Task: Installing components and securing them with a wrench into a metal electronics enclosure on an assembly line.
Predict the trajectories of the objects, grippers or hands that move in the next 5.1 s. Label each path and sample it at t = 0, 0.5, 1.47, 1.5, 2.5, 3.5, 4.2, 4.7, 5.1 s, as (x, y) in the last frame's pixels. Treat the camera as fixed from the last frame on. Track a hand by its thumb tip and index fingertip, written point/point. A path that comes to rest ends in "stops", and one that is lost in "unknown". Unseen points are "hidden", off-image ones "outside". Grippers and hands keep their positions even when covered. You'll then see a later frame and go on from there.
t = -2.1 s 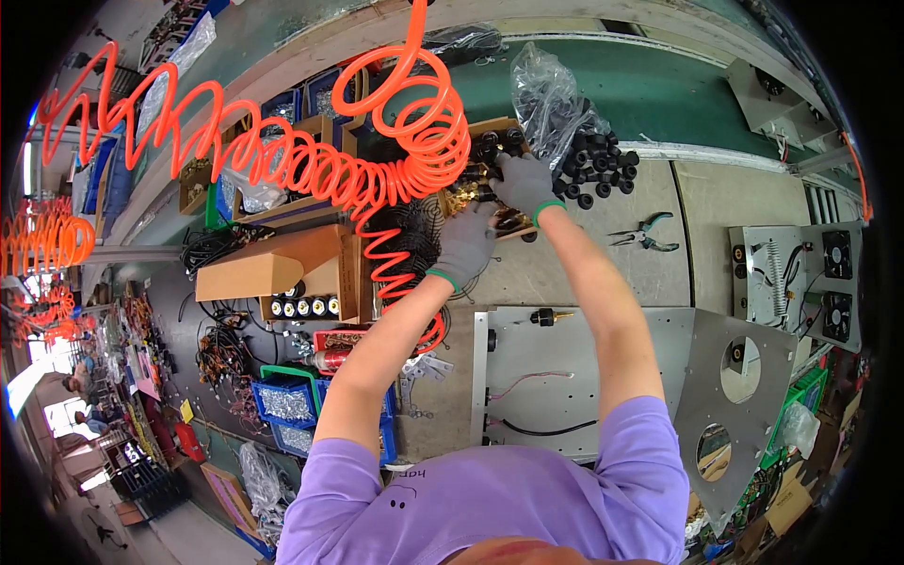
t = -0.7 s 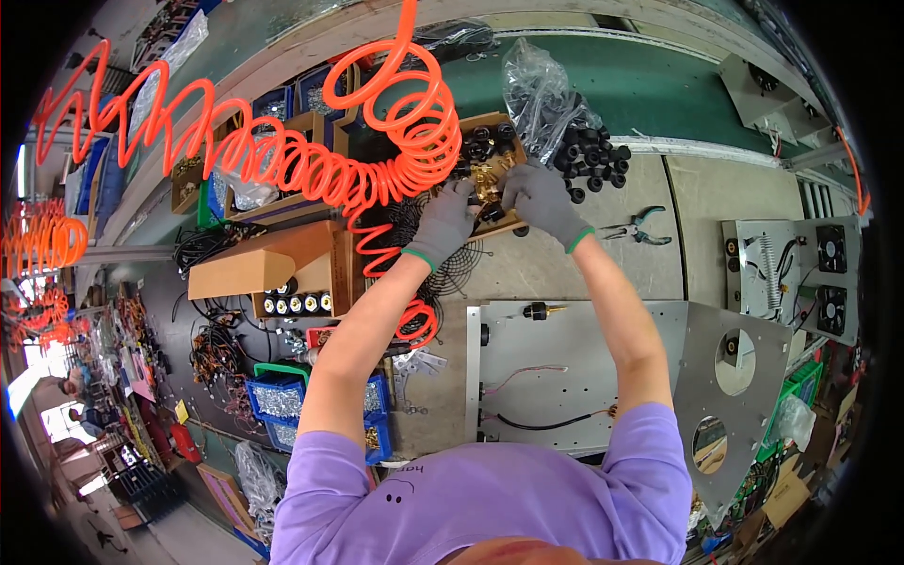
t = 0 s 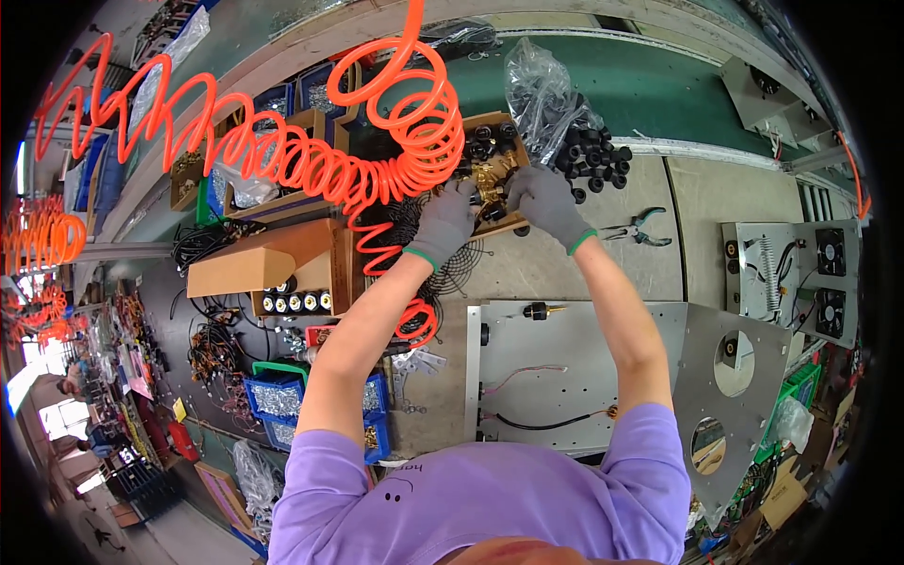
left hand: (472, 208)/(469, 185) (475, 210)/(471, 186) (479, 213)/(476, 190) (479, 214)/(476, 191) (443, 191)/(451, 171) (464, 192)/(459, 169) (461, 191)/(461, 168) (461, 196)/(464, 172) (470, 195)/(468, 170)
right hand: (527, 196)/(511, 193) (528, 195)/(509, 195) (522, 194)/(504, 178) (526, 193)/(506, 176) (500, 181)/(497, 170) (515, 185)/(496, 172) (519, 183)/(500, 176) (514, 187)/(491, 169) (512, 184)/(496, 186)

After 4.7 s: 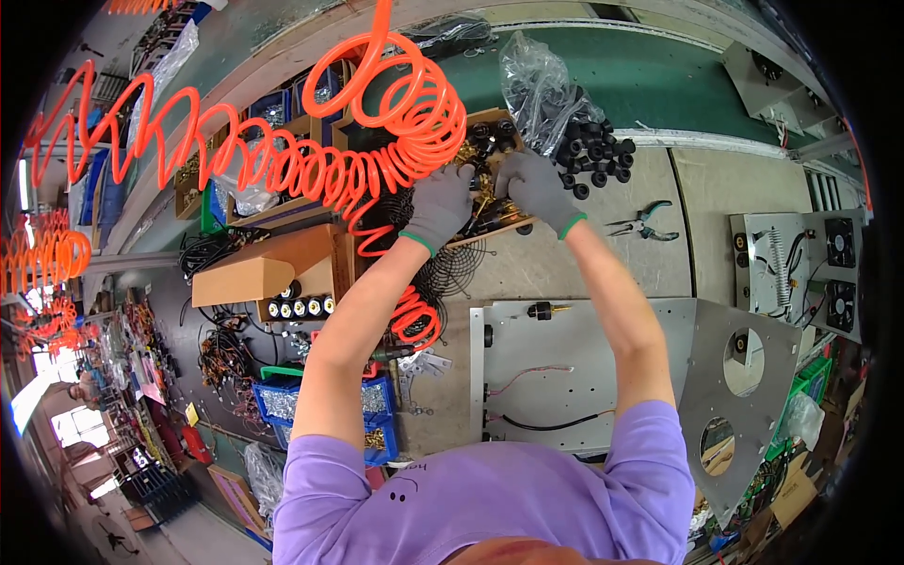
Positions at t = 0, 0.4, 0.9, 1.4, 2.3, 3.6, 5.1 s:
left hand: (462, 196)/(465, 172) (471, 195)/(468, 170) (469, 196)/(468, 169) (431, 182)/(436, 167) (454, 191)/(449, 174) (458, 191)/(460, 167) (461, 188)/(466, 164)
right hand: (516, 185)/(491, 168) (513, 183)/(496, 185) (509, 172)/(490, 153) (520, 187)/(509, 174) (502, 178)/(487, 165) (492, 154)/(501, 169) (488, 161)/(487, 150)

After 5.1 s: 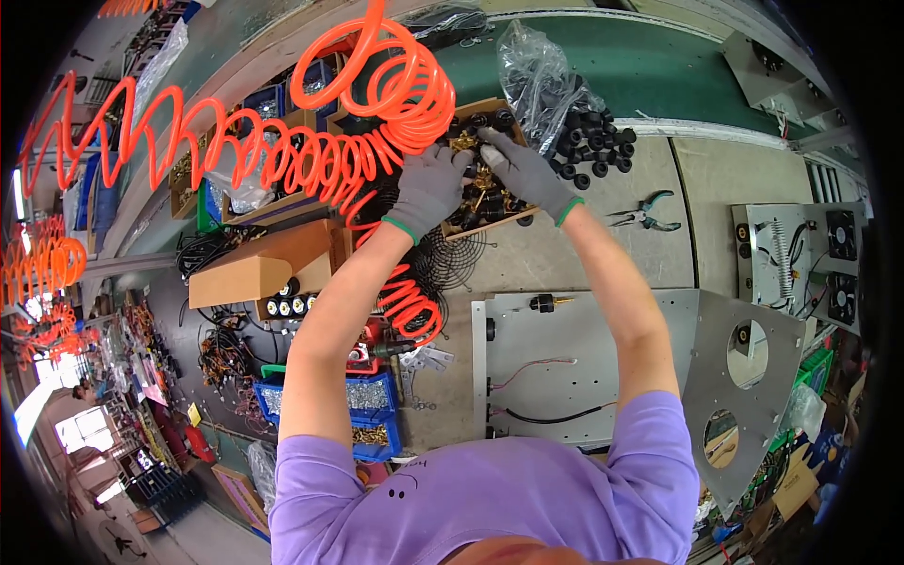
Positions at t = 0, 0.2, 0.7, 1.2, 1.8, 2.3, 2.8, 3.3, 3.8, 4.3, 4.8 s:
left hand: (461, 179)/(465, 155) (461, 178)/(463, 153) (451, 178)/(454, 152) (447, 170)/(444, 148) (434, 159)/(428, 139) (480, 177)/(477, 151) (465, 172)/(464, 149) (459, 175)/(461, 148) (460, 169)/(463, 142) (477, 168)/(470, 141) (471, 182)/(469, 154)
right hand: (488, 151)/(487, 140) (501, 130)/(500, 114) (498, 132)/(498, 142) (491, 154)/(495, 146) (464, 171)/(478, 156) (499, 155)/(502, 153) (500, 160)/(504, 154) (495, 159)/(504, 150) (501, 148)/(496, 145) (513, 170)/(509, 162) (527, 182)/(502, 175)

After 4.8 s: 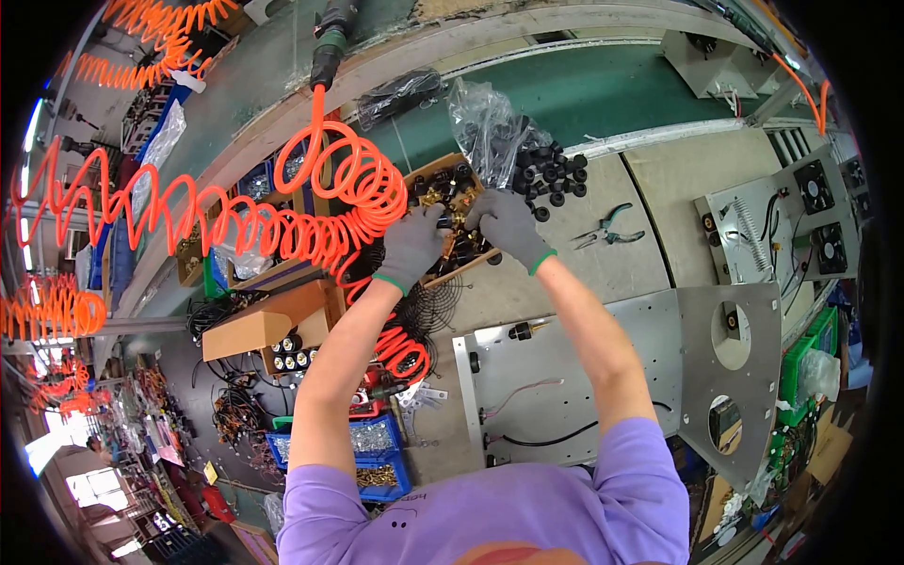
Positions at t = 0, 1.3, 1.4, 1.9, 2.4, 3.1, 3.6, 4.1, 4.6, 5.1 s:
black and brass valve fitting: (452, 223) hidden hidden (434, 227) (427, 228) (428, 225) (432, 231) (447, 231) hidden hidden
left hand: (443, 231)/(437, 207) (411, 245)/(411, 236) (405, 255)/(403, 238) (425, 236)/(421, 214) (422, 240)/(418, 218) (417, 238)/(413, 216) (425, 241)/(422, 219) (438, 242)/(435, 216) (436, 243)/(434, 220) (417, 244)/(415, 220)
right hand: (490, 223)/(468, 221) (427, 260)/(433, 252) (412, 247)/(428, 237) (454, 219)/(445, 207) (461, 230)/(446, 216) (437, 222)/(446, 219) (453, 237)/(440, 219) (478, 233)/(452, 220) (461, 230)/(457, 225) (462, 235)/(450, 228)

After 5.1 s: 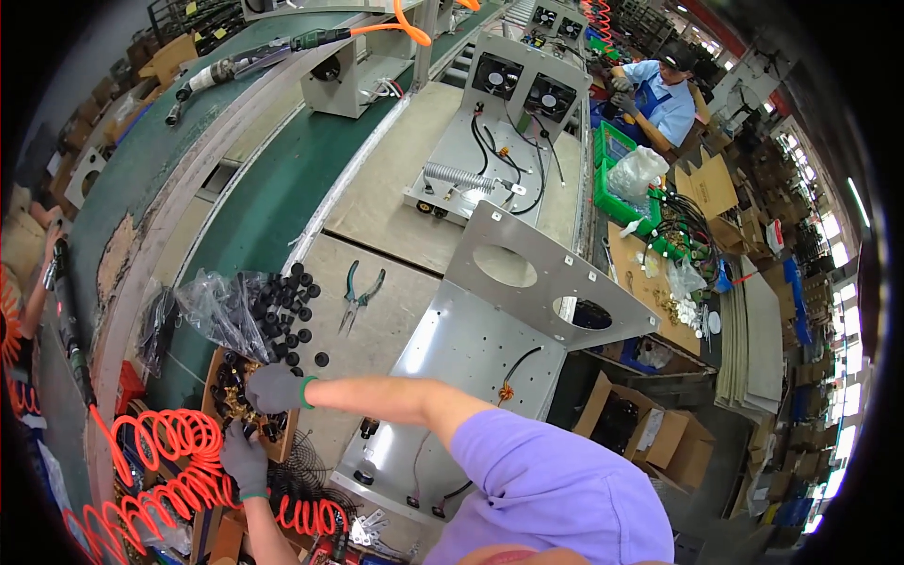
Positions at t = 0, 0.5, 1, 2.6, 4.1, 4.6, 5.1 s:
left hand: (254, 435)/(237, 421) (267, 428)/(248, 417) (271, 437)/(253, 425) (260, 417)/(250, 395) (259, 410)/(246, 407) (269, 411)/(248, 401) (262, 424)/(242, 417)
right hand: (269, 405)/(259, 405) (261, 408)/(260, 399) (255, 411)/(262, 406) (273, 378)/(258, 376) (246, 372)/(231, 361) (263, 401)/(253, 393) (274, 391)/(262, 400)

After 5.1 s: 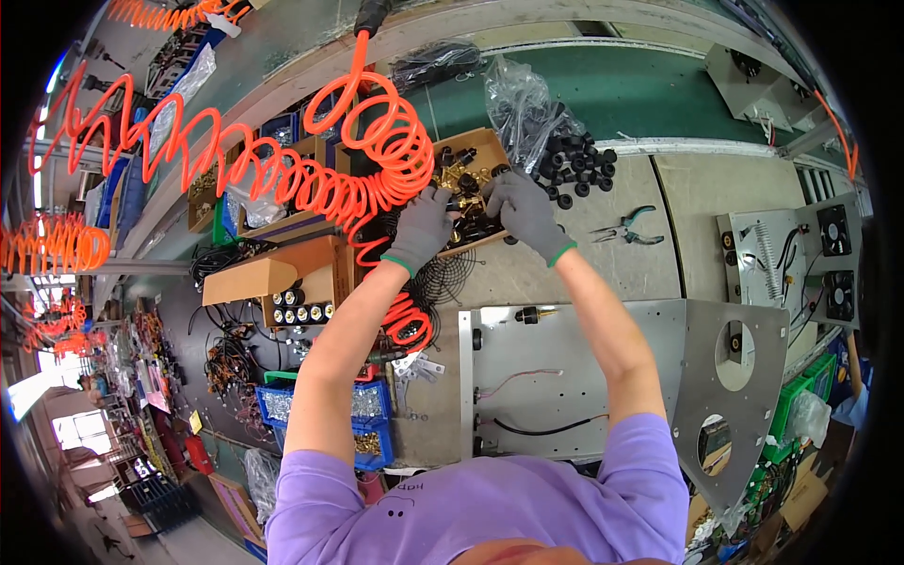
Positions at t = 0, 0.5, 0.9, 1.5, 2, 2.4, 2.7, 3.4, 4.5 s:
left hand: (453, 215)/(443, 193) (452, 210)/(442, 190) (451, 211)/(448, 186) (459, 211)/(455, 186) (455, 215)/(451, 193) (454, 216)/(447, 194) (454, 213)/(448, 191) (446, 213)/(441, 191) (460, 186)/(469, 188)
right hand: (501, 208)/(483, 202) (501, 212)/(482, 207) (487, 196)/(478, 180) (480, 202)/(471, 189) (493, 203)/(475, 200) (493, 201)/(476, 193) (495, 199)/(476, 194) (496, 194)/(477, 174) (484, 238)/(492, 228)

